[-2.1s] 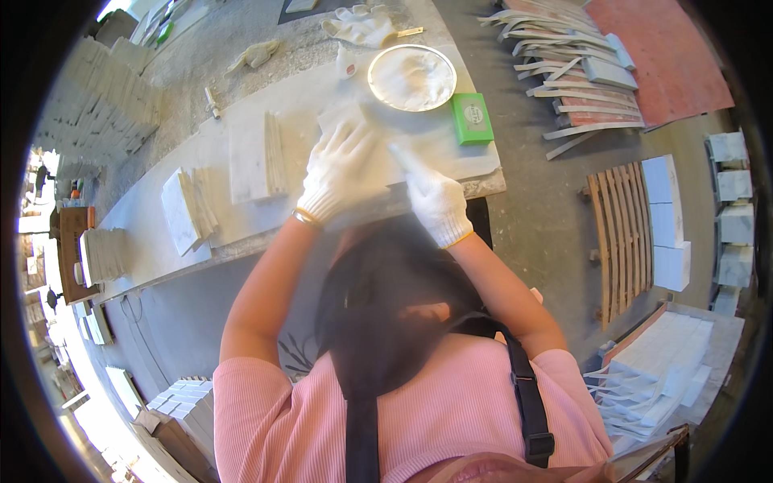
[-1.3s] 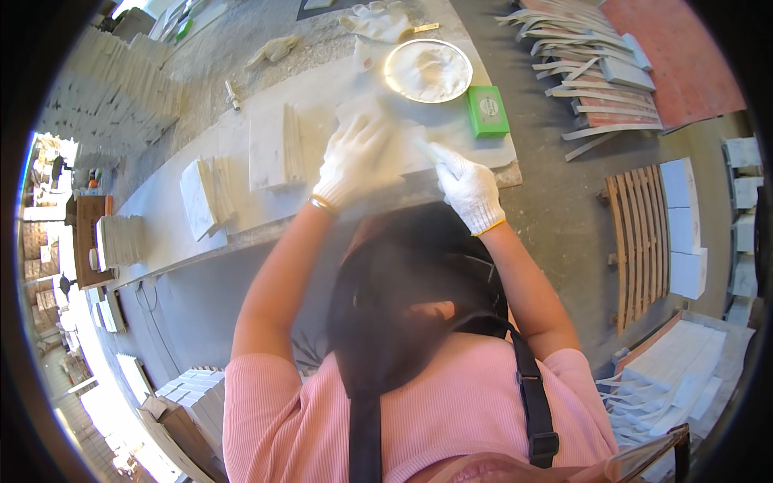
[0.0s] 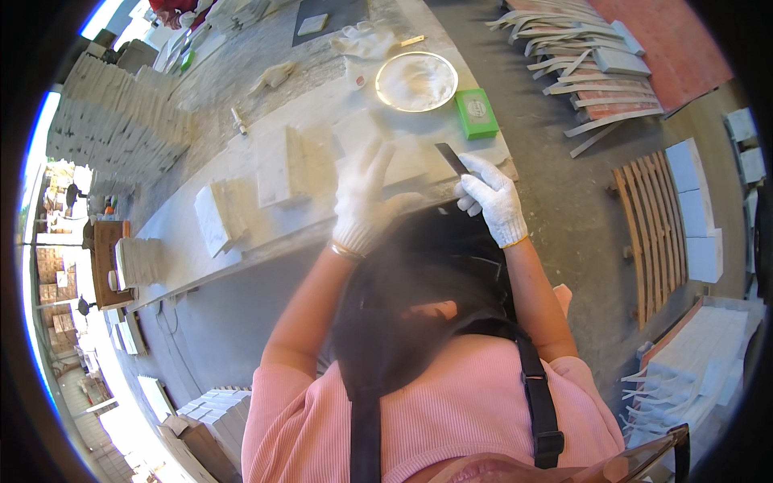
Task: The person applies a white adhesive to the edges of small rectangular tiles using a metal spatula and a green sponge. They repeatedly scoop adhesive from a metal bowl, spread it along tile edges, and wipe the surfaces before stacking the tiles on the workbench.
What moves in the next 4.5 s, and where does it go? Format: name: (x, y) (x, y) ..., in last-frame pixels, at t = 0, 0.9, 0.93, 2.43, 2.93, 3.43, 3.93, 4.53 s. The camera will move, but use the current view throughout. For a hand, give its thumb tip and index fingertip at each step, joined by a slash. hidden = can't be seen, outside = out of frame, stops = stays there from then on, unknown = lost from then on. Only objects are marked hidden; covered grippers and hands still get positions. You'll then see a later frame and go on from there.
metal spatula blade: (451, 158) (445, 95) (444, 95) (434, 104) stops
green sponge block: (476, 114) hidden hidden (531, 153) (533, 156) (519, 161) (521, 156) (525, 166)
white rectangular marble tile: (396, 163) (395, 154) (395, 152) (495, 162) stops
left hand: (415, 197)/(389, 146) (395, 176)/(391, 152) (392, 171)/(388, 151) (494, 185)/(494, 147) (488, 192)/(493, 149) stops
right hand: (465, 177)/(459, 159) (462, 117)/(458, 100) (455, 111)/(451, 95) (546, 155)/(539, 136) (536, 158)/(536, 138) (524, 167)/(533, 145) (523, 157)/(530, 140) (534, 163)/(534, 144)

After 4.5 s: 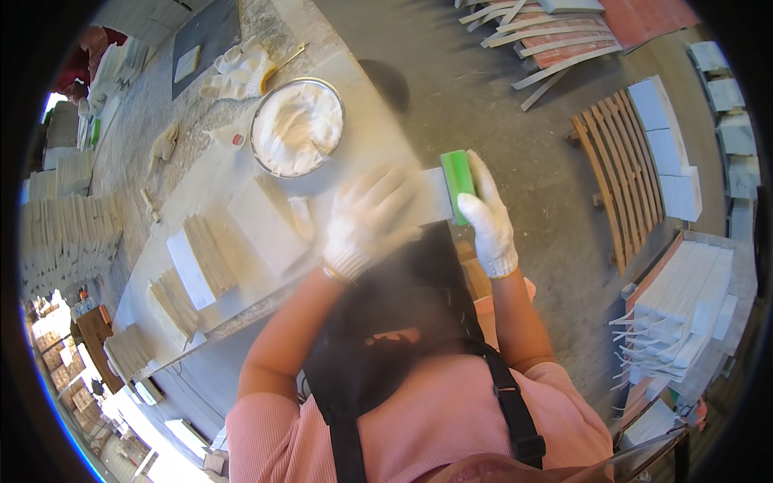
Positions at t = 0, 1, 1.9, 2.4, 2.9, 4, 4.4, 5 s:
green sponge block: (458, 186) (466, 184) (452, 181) (445, 170) (456, 183) (478, 203) (488, 201) (371, 180)
white rectangular marble tile: (415, 199) (407, 184) (419, 182) (420, 181) (420, 181) (419, 195) (424, 217) (352, 258)
left hand: (413, 234)/(409, 186) (397, 214)/(397, 167) (427, 224)/(411, 152) (426, 224)/(411, 151) (425, 223)/(410, 151) (398, 228)/(432, 170) (422, 252)/(428, 182) (352, 316)/(376, 225)
right hand: (465, 194)/(466, 156) (481, 193)/(469, 155) (458, 203)/(457, 159) (454, 188)/(452, 151) (465, 197)/(453, 158) (495, 211)/(476, 183) (502, 211)/(489, 176) (394, 217)/(401, 164)

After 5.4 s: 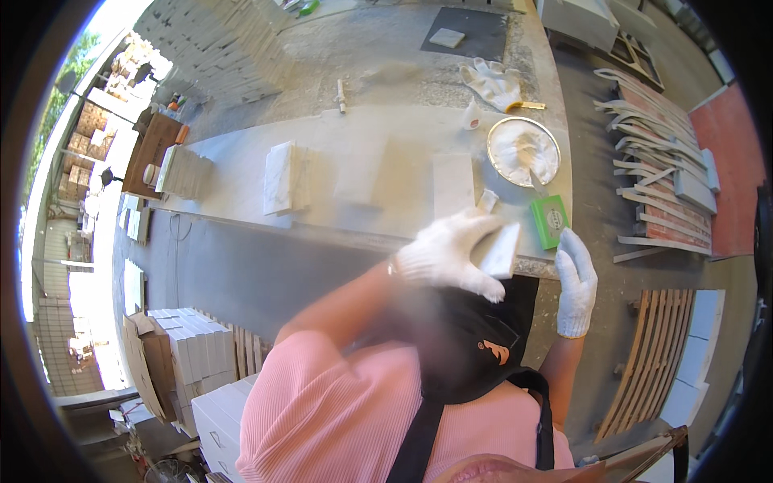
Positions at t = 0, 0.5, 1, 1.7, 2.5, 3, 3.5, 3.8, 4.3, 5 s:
metal spatula blade: (536, 182) (536, 182) (536, 182) (536, 182) (536, 182) (536, 182) (536, 182) (537, 182) (545, 167) (536, 161)
white rectangular marble tile: (499, 249) (364, 151) (364, 160) stops
white rectangular marble tile: (453, 185) (453, 185) (453, 185) (454, 193) (479, 240) (476, 262) (478, 224) (479, 199) (489, 188) (492, 192)
left hand: (496, 287)/(492, 214) (393, 139)/(352, 115) (424, 205)/(417, 188) (444, 207)/(433, 198) (456, 270)/(455, 272) (480, 253)/(477, 242) (473, 213)/(473, 216) (474, 191)/(474, 194) (489, 180)/(487, 180) (488, 184)/(485, 183)
right hand: (560, 255)/(564, 232) (525, 271)/(530, 250) (481, 244)/(485, 223) (491, 224)/(485, 214) (521, 231)/(510, 219) (519, 250)/(512, 218) (557, 210)/(566, 189) (529, 195)/(541, 181) (561, 179)/(558, 171) (551, 170)/(546, 163)

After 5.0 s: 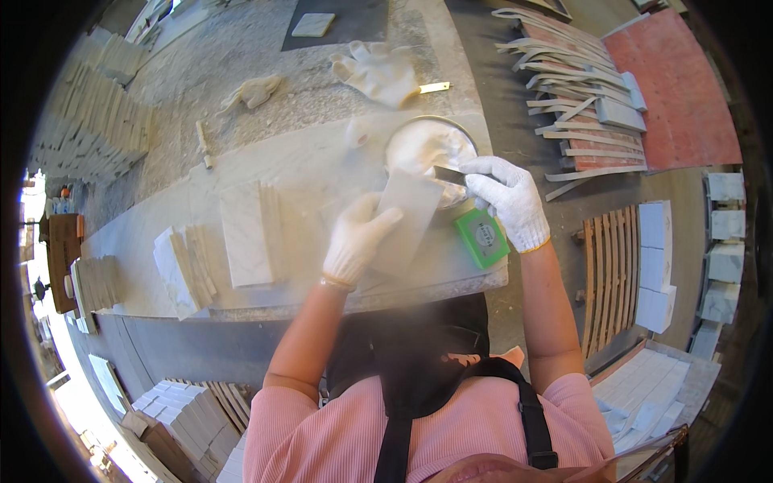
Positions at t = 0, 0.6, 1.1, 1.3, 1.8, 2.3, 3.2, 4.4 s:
right hand: (471, 179)/(463, 169) (472, 179)/(465, 165) (472, 186)/(465, 175) (481, 186)/(472, 175) (472, 178)/(464, 168) (474, 183)/(465, 170) (470, 186)/(462, 174) (375, 128)/(366, 107)

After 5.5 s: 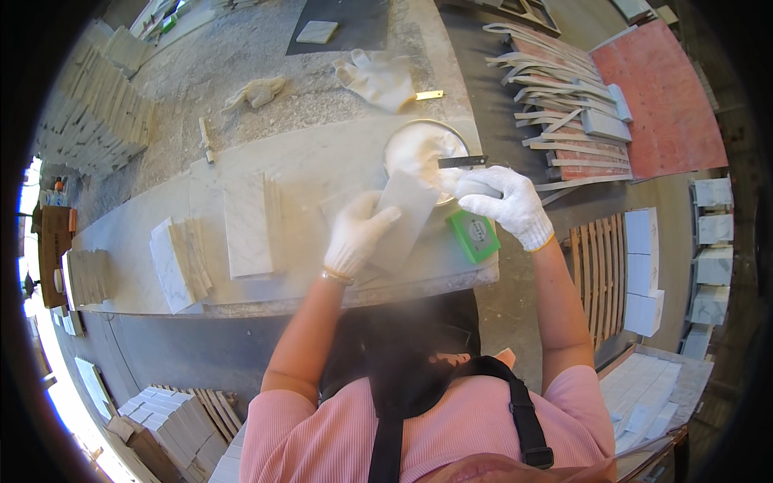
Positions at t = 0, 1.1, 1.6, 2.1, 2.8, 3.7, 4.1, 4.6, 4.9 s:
metal spatula blade: (461, 161) (461, 161) (461, 161) (461, 161) (464, 168) (451, 176) (447, 180) (447, 174) (440, 182)
white rectangular marble tile: (399, 221) (400, 222) (405, 221) (401, 223) (387, 208) (396, 222) stops
small white glue bottle: (473, 188) (470, 176) (366, 119) (350, 135) stops
left hand: (395, 212)/(390, 200) (397, 212)/(392, 201) (400, 214)/(392, 202) (396, 211)/(392, 201) (375, 206)/(366, 189) (388, 214)/(387, 202) stops
right hand: (465, 204)/(463, 180) (461, 188)/(461, 163) (363, 134)/(358, 113) (427, 125)/(425, 107) (459, 175)/(453, 161) (467, 180)/(460, 170) (467, 188)/(459, 175) (473, 187)/(466, 172) (466, 190)/(458, 177)

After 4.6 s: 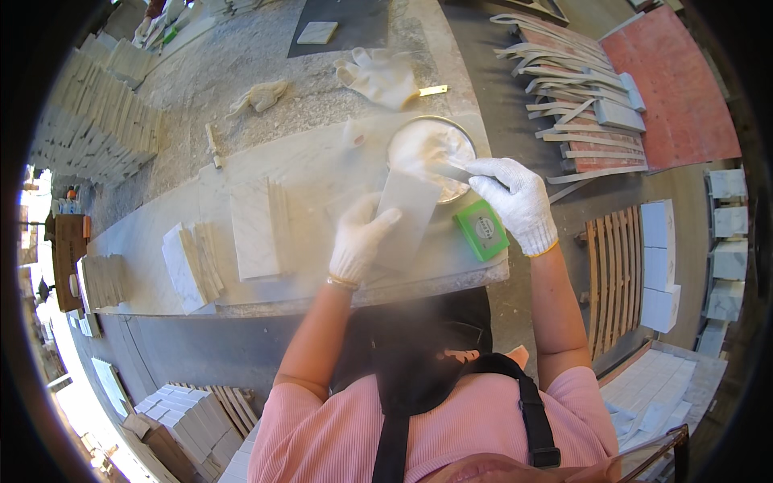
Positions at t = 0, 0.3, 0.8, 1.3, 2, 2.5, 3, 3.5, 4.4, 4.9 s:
metal spatula blade: (449, 171) (442, 180) (464, 160) (467, 154) (470, 147) stops
white rectangular marble tile: (403, 221) (404, 221) (404, 220) (409, 219) (408, 223) (406, 222) (407, 222) (408, 222) (417, 217) (418, 211)
small white glue bottle: (353, 134) (353, 134) (353, 134) (367, 127) (476, 174) (477, 188) (477, 187) (476, 186) (375, 119) (369, 127)
left hand: (396, 212)/(393, 199) (396, 212)/(393, 200) (396, 212)/(393, 199) (402, 212)/(399, 199) (401, 212)/(400, 200) (400, 211)/(399, 201) (401, 212)/(398, 200) (401, 212)/(400, 200) (415, 206)/(412, 197) (415, 202)/(413, 194)
right hand: (478, 184)/(471, 168) (471, 187)/(463, 173) (488, 163)/(484, 153) (374, 135)/(366, 107) (474, 189)/(468, 161) (474, 201)/(470, 183) (474, 200)/(468, 184) (472, 200)/(467, 183) (383, 130)/(373, 116) (445, 113)/(440, 94)

